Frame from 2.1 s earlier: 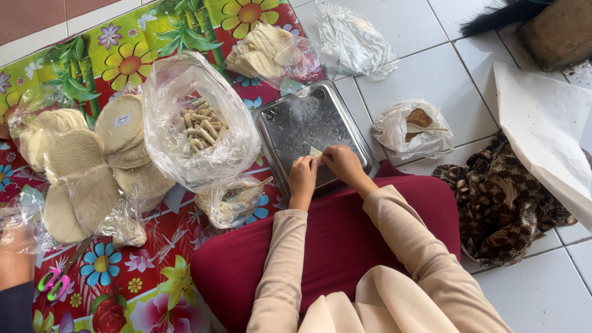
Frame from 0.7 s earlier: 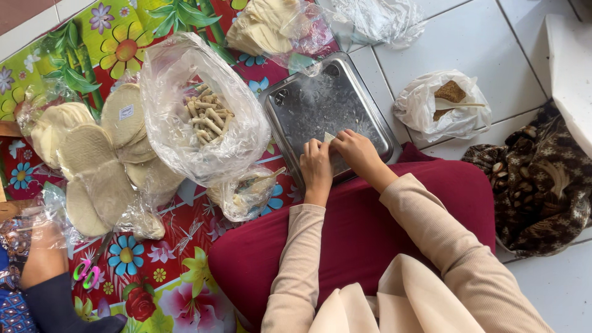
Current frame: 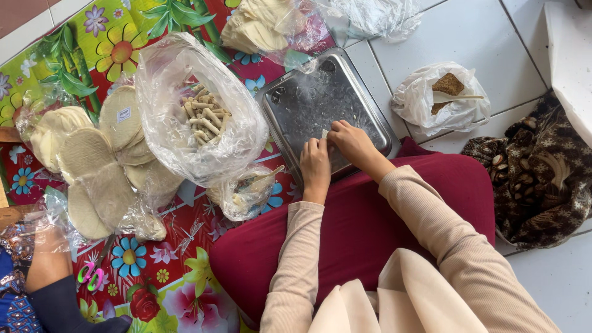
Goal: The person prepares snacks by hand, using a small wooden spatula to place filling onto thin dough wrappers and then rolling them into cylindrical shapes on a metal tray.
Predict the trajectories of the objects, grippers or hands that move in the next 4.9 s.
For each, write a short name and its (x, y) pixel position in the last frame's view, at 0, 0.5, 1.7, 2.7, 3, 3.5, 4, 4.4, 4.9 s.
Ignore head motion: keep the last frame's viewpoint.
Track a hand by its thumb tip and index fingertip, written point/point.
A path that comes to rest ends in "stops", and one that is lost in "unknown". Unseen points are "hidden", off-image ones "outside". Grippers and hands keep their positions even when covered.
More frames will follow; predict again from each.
small rolled dough wrapper: (325, 136) (324, 135) (321, 137) (318, 130) (310, 130) (320, 127) (318, 131) (325, 131) (294, 128)
left hand: (325, 147)/(324, 140) (323, 146)/(322, 140) (322, 140)/(321, 135) (307, 136)/(312, 133) (302, 136)/(304, 132) (311, 134)/(311, 131) (320, 135)/(318, 132) (314, 136)/(317, 134) (286, 135)/(289, 134)
right hand: (335, 144)/(333, 142) (331, 141)/(328, 141) (330, 138)/(326, 132) (321, 139)/(312, 131) (333, 139)/(322, 137) (334, 159)/(310, 120) (325, 139)/(321, 126) (324, 139)/(323, 135) (321, 146)/(317, 142)

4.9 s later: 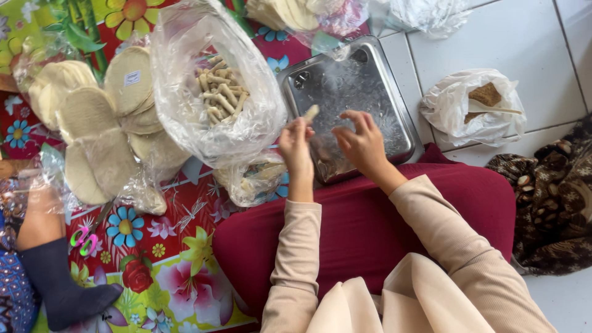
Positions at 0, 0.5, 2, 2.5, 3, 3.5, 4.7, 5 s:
small rolled dough wrapper: (310, 115) (222, 159) (279, 138) (277, 137) (281, 139) (206, 129) hidden hidden
left hand: (301, 121)/(303, 120) (215, 170)/(216, 166) (274, 143)/(273, 142) (272, 143)/(270, 142) (276, 143)/(274, 141) (212, 130)/(191, 132) (195, 154)/(187, 150) (195, 146)/(187, 142)
right hand: (336, 137)/(334, 132) (279, 165)/(266, 161) (298, 155)/(277, 136) (306, 156)/(284, 133) (304, 153)/(285, 135) (298, 163)/(278, 152) (334, 14)/outside outside

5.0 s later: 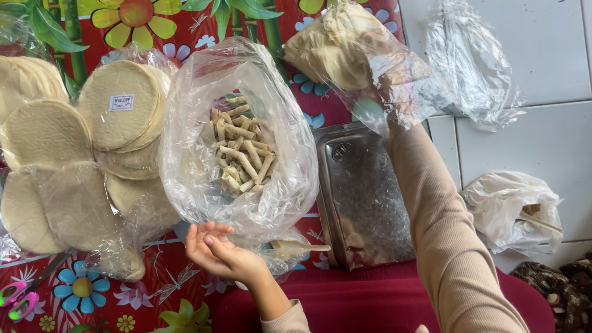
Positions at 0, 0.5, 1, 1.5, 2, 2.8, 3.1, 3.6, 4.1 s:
triangular dough wrapper: hidden hidden (395, 208) (409, 208) (395, 212) stops
triangular dough wrapper: hidden hidden hidden (386, 226) (358, 196) hidden hidden hidden hidden
left hand: (206, 238)/(193, 227) (208, 239)/(198, 226) (374, 219)/(362, 197) (377, 219)/(370, 208) (352, 201)/(342, 190) (386, 235)/(381, 225) (383, 233)/(379, 223) (378, 228)/(375, 215) (378, 224)/(376, 210)
right hand: (364, 73)/(368, 56) (391, 81)/(387, 70) (405, 211)/(401, 190) (411, 222)/(419, 190) (405, 216)/(411, 192) (408, 224)/(403, 199) (411, 226)/(403, 200) (405, 214)/(405, 208) (410, 116)/(409, 100)

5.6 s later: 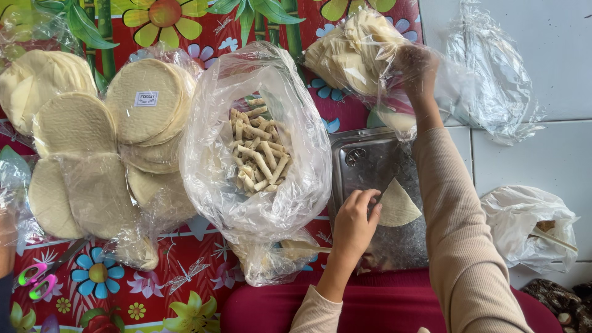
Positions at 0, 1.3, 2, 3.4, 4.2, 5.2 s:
triangular dough wrapper: (398, 205) (396, 189) (387, 187) stops
triangular dough wrapper: hidden hidden (403, 204) (389, 196) stops
left hand: (380, 204)/(377, 191) (361, 204)/(343, 177) (364, 215)/(355, 191) (355, 205)/(342, 193) (375, 215)/(360, 187) (362, 215)/(347, 192)
right hand: (404, 53)/(403, 51) (404, 187)/(411, 170) (411, 205)/(416, 196) (401, 220)/(407, 202) (391, 223)/(393, 215) (405, 238)/(413, 224)

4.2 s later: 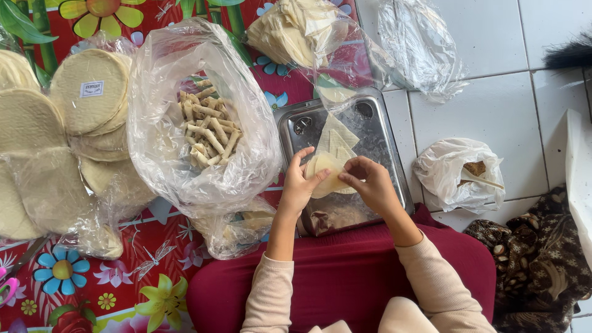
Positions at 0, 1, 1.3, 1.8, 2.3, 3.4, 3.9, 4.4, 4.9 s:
small stack of triangular dough wrappers: (323, 174) (317, 178) (321, 196) (313, 181) (311, 183) (292, 113) stops
triangular dough wrapper: hidden (348, 188) (343, 173) stops
triangular dough wrapper: hidden hidden hidden (341, 189) (346, 206) (346, 199) stops
left hand: (327, 170)/(313, 148) (318, 175)/(303, 155) (326, 191)/(312, 170) (309, 175)/(297, 161) (308, 182)/(296, 162) (165, 205)/(154, 198) (220, 203)/(214, 198) (224, 203)/(217, 195) (230, 202)/(224, 192)
right hand: (342, 176)/(344, 170) (359, 192)/(365, 178) (335, 205)/(339, 187) (351, 187)/(354, 182) (348, 189)/(359, 170) (266, 164)/(253, 157) (249, 196)/(239, 198) (259, 187)/(252, 191) (312, 159)/(290, 149)

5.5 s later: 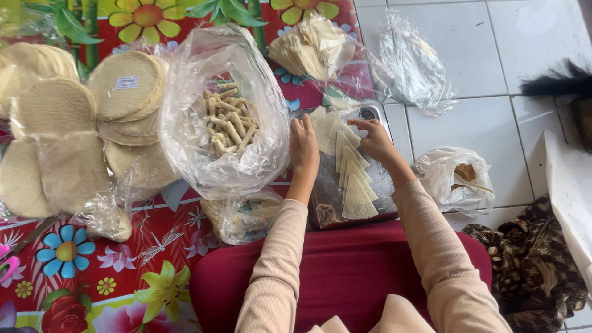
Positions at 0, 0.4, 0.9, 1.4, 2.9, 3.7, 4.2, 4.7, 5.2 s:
small stack of triangular dough wrappers: (322, 128) (308, 127) stops
left hand: (306, 131)/(305, 118) (324, 137)/(326, 119) (335, 148)/(332, 134) (340, 152)/(335, 139) (342, 153)/(336, 149) (342, 159)/(338, 154) (345, 167)/(342, 161) (346, 168)/(341, 164) (349, 180)/(345, 174)
right hand: (369, 141)/(350, 121) (360, 141)/(339, 121) (362, 141)/(344, 122) (363, 156)/(346, 136) (369, 152)/(350, 128) (373, 168)/(350, 146) (368, 172)/(348, 151) (374, 183)/(358, 159) (368, 186)/(358, 161)

